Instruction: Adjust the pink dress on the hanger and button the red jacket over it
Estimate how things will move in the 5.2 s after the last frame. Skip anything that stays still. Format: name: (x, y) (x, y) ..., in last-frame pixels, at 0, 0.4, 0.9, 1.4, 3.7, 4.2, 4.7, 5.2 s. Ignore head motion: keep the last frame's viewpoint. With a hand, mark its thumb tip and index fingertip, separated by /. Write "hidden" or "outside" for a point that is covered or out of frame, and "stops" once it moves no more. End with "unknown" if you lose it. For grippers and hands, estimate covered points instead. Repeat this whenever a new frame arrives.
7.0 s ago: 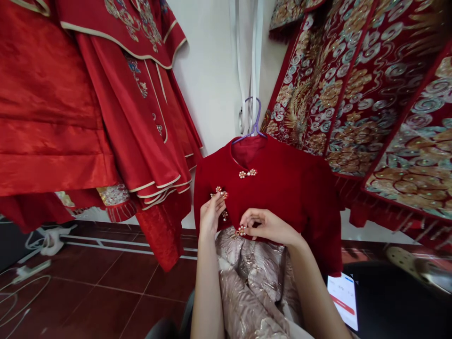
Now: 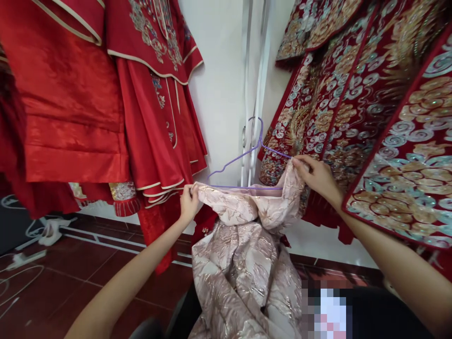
red velvet jacket: (205, 221) (205, 221) (205, 221) (205, 221) (213, 212) (205, 207) (264, 182) (269, 174)
pink brocade dress: (244, 264) (247, 267) (249, 263) (249, 257) (245, 280) stops
left hand: (199, 185)/(199, 187) (196, 184)/(197, 185) (209, 164)/(210, 165) (191, 185)/(191, 185) (215, 224)/(211, 225) (208, 192)/(206, 194) (210, 170)/(207, 168) (209, 172)/(208, 165)

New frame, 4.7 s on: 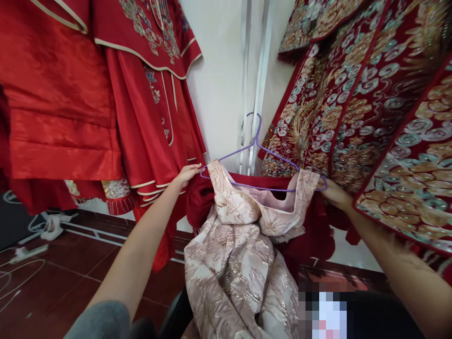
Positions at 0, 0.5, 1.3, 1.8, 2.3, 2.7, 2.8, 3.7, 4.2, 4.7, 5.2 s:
red velvet jacket: (261, 183) (262, 175) (271, 206) (263, 213) (262, 210) (264, 210) (265, 210) (265, 211) (262, 191) (262, 192) (260, 195)
left hand: (206, 169)/(204, 167) (204, 171)/(202, 164) (243, 189)/(241, 183) (240, 192)/(237, 186) (240, 192)/(242, 185) (247, 188)/(247, 186) (248, 188)/(247, 187) (249, 188)/(251, 187) (232, 208)/(242, 199) (229, 202)/(237, 202) (228, 204)/(212, 193)
right hand: (308, 174)/(298, 176) (334, 179)/(325, 153) (253, 197)/(252, 186) (248, 192)/(249, 187) (249, 187)/(249, 184) (253, 186)/(251, 181) (253, 185)/(251, 181) (251, 183)/(255, 177) (240, 213)/(252, 202) (243, 214)/(251, 204) (256, 218)/(258, 209)

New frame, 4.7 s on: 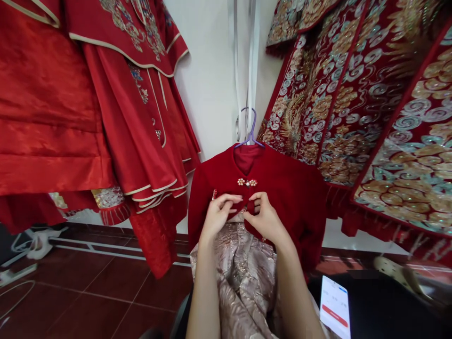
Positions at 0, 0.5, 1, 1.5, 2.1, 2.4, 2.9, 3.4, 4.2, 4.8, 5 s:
red velvet jacket: (265, 186) (264, 190) (263, 198) stops
left hand: (230, 201)/(238, 200) (229, 203)/(211, 192) (227, 201)/(214, 192) (220, 203)/(217, 196) (221, 201)/(216, 193) (221, 200)/(217, 193) (218, 199)/(217, 194) (217, 198)/(216, 192) (219, 228)/(217, 217) stops
right hand: (245, 211)/(252, 200) (261, 214)/(262, 205) (229, 199)/(226, 196) (227, 199)/(224, 196) (225, 196)/(224, 193) (226, 197)/(223, 194) (224, 195)/(222, 193) (226, 196)/(224, 191) (236, 238)/(233, 232) (222, 218)/(223, 216) (222, 216)/(221, 215)

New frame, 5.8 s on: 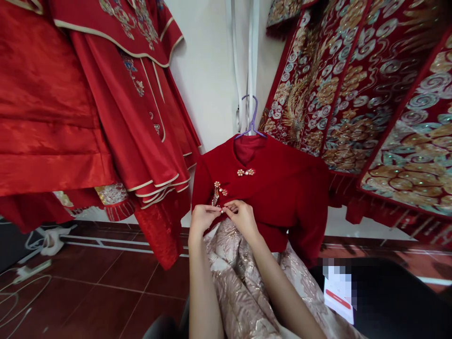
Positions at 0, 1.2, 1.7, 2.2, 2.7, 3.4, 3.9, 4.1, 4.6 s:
left hand: (223, 212)/(222, 210) (224, 215)/(222, 212) (225, 213)/(222, 211) (226, 212)/(223, 211) (220, 193)/(223, 194) (224, 191)/(224, 189) (214, 184)/(220, 187) (228, 172)/(232, 174) (253, 176)/(250, 174)
right hand: (225, 208)/(224, 206) (229, 212)/(227, 209) (230, 213)/(226, 210) (230, 213)/(226, 211) (235, 220)/(238, 213) (234, 232)/(237, 224) (233, 237)/(237, 227) (235, 237)/(238, 228) (241, 241)/(242, 231)

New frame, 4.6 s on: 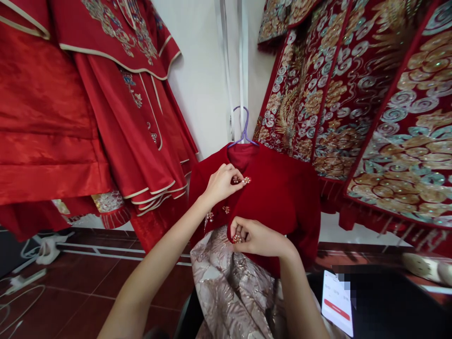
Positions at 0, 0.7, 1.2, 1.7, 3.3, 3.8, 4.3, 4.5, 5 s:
red velvet jacket: (261, 196) (262, 195) (261, 211) (259, 167) (199, 223) stops
pink brocade dress: (238, 287) (238, 287) (238, 287) (238, 287) (239, 274) (240, 284) (241, 278) stops
left hand: (246, 183)/(243, 182) (245, 178)/(243, 179) (204, 175)/(203, 153) (191, 158)/(194, 167) (196, 199)/(194, 205) (214, 166)/(214, 168) stops
right hand: (233, 249)/(234, 239) (231, 243)/(234, 230) (269, 181)/(284, 154) (314, 161)/(309, 160) (323, 167)/(323, 168) (326, 209)/(321, 199) (338, 177)/(343, 173) (333, 176)/(338, 173) (340, 178)/(347, 174)

